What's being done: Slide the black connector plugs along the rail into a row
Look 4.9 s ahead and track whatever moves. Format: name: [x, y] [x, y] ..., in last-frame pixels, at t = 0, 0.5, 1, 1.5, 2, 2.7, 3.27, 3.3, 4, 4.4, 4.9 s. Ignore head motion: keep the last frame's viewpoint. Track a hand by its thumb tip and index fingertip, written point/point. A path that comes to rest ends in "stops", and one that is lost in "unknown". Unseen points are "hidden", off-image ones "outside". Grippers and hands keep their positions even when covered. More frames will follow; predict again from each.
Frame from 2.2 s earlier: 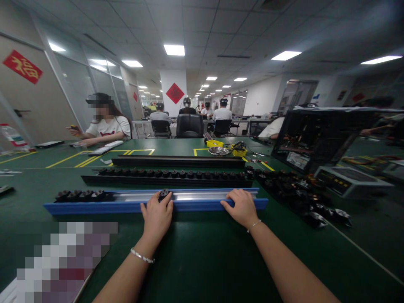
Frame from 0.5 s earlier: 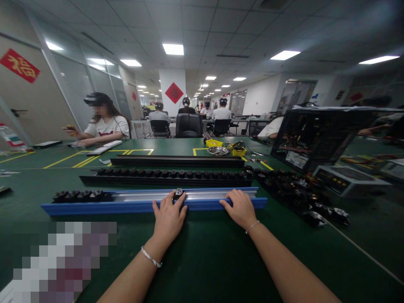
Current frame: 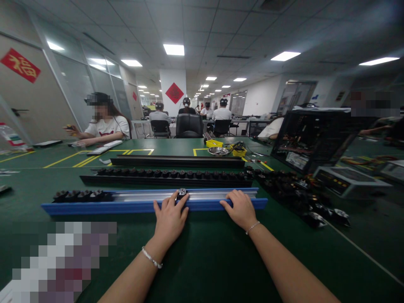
black connector plug: [182, 194] [182, 195] [186, 194] [188, 194] [190, 194] [192, 194] [193, 194] [194, 194] [197, 194] [202, 194] [206, 194]
left hand: [185, 208]/[188, 194] [180, 207]/[177, 195] [183, 208]/[181, 197] [184, 209]/[184, 197] [185, 209]/[186, 197] stops
right hand: [221, 200]/[227, 202] [221, 201]/[227, 202] [221, 201]/[227, 202] [221, 200]/[227, 203] [221, 200]/[227, 203] [218, 201]/[218, 200] [202, 199]/[205, 192] [200, 198]/[203, 191] [195, 196]/[197, 189] [200, 195]/[201, 190] [205, 196]/[205, 189]

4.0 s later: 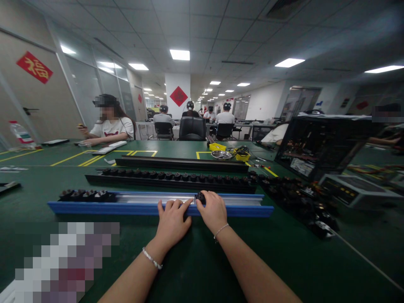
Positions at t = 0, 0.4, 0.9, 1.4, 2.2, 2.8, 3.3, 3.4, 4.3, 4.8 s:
black connector plug: [201, 198] [205, 198] [209, 198] [213, 198] [219, 197] [225, 197] [229, 197] [230, 197] [240, 196] [246, 195]
left hand: [188, 216]/[192, 200] [186, 214]/[192, 201] [184, 210]/[191, 202] [184, 211]/[190, 203] [184, 212]/[190, 202] [183, 209]/[190, 203] stops
right hand: [199, 200]/[201, 193] [204, 199]/[204, 194] [208, 200]/[208, 193] [212, 200]/[213, 191] [218, 200]/[220, 191] [224, 200]/[225, 192] [228, 200]/[228, 193] [229, 200]/[229, 193] [240, 199]/[239, 193] [245, 198]/[244, 193]

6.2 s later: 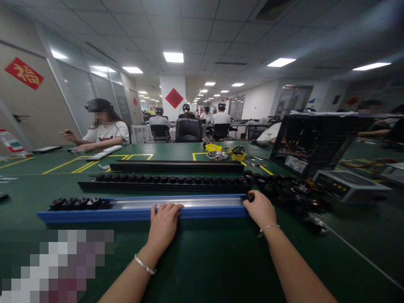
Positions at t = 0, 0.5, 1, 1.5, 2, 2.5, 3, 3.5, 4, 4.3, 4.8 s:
black connector plug: [251, 197] [257, 196] [259, 197] [261, 196] [265, 196] [268, 196] [281, 197] [284, 206] [289, 216] [292, 223] [292, 223]
right hand: [248, 200]/[249, 194] [254, 200]/[255, 194] [255, 199]/[256, 193] [259, 199]/[260, 193] [263, 199]/[264, 193] [267, 199]/[267, 193] [278, 201]/[280, 193] [287, 214]/[285, 210] [257, 196]/[255, 188] [235, 199]/[230, 192] [236, 198]/[231, 192]

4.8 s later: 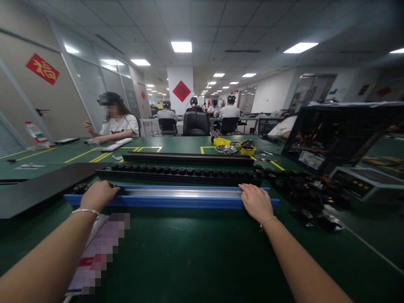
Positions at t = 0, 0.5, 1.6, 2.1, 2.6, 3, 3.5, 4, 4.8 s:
black connector plug: [116, 189] [122, 190] [130, 190] [135, 190] [139, 190] [143, 190] [146, 190] [149, 188] [153, 188]
left hand: [119, 187]/[113, 191] [123, 187]/[115, 190] [131, 187]/[123, 188] [137, 187]/[129, 189] [141, 188]/[133, 189] [145, 188]/[138, 189] [147, 188]/[140, 189] [153, 189]/[146, 189] [158, 186]/[148, 184]

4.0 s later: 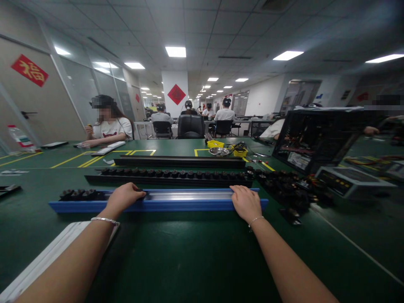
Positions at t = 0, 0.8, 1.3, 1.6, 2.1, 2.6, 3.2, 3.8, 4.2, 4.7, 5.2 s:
black connector plug: [140, 192] [145, 192] [146, 193] [150, 193] [152, 193] [155, 193] [158, 192] [159, 193] [160, 193] [163, 194] [166, 194]
left hand: [145, 192]/[138, 193] [150, 190]/[140, 188] [152, 191]/[142, 190] [155, 191]/[146, 191] [158, 191]/[149, 191] [161, 191]/[152, 190] [163, 191]/[154, 190] [165, 191]/[156, 190] [166, 191]/[157, 190] [169, 193]/[159, 192] [168, 195]/[163, 197]

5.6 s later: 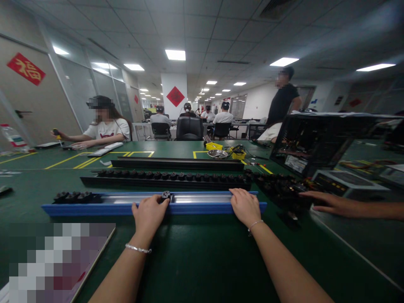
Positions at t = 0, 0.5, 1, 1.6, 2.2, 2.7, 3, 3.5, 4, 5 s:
black connector plug: [167, 197] [168, 197] [171, 197] [174, 197] [177, 197] [178, 197] [179, 197] [181, 197] [182, 197] [185, 197]
left hand: [168, 199]/[163, 199] [170, 198]/[166, 199] [172, 199]/[168, 198] [174, 199]/[171, 198] [174, 200]/[173, 199] [174, 200]/[174, 199] [174, 200]/[175, 199] [176, 200]/[177, 198] [177, 201]/[178, 198] [180, 202]/[182, 199]

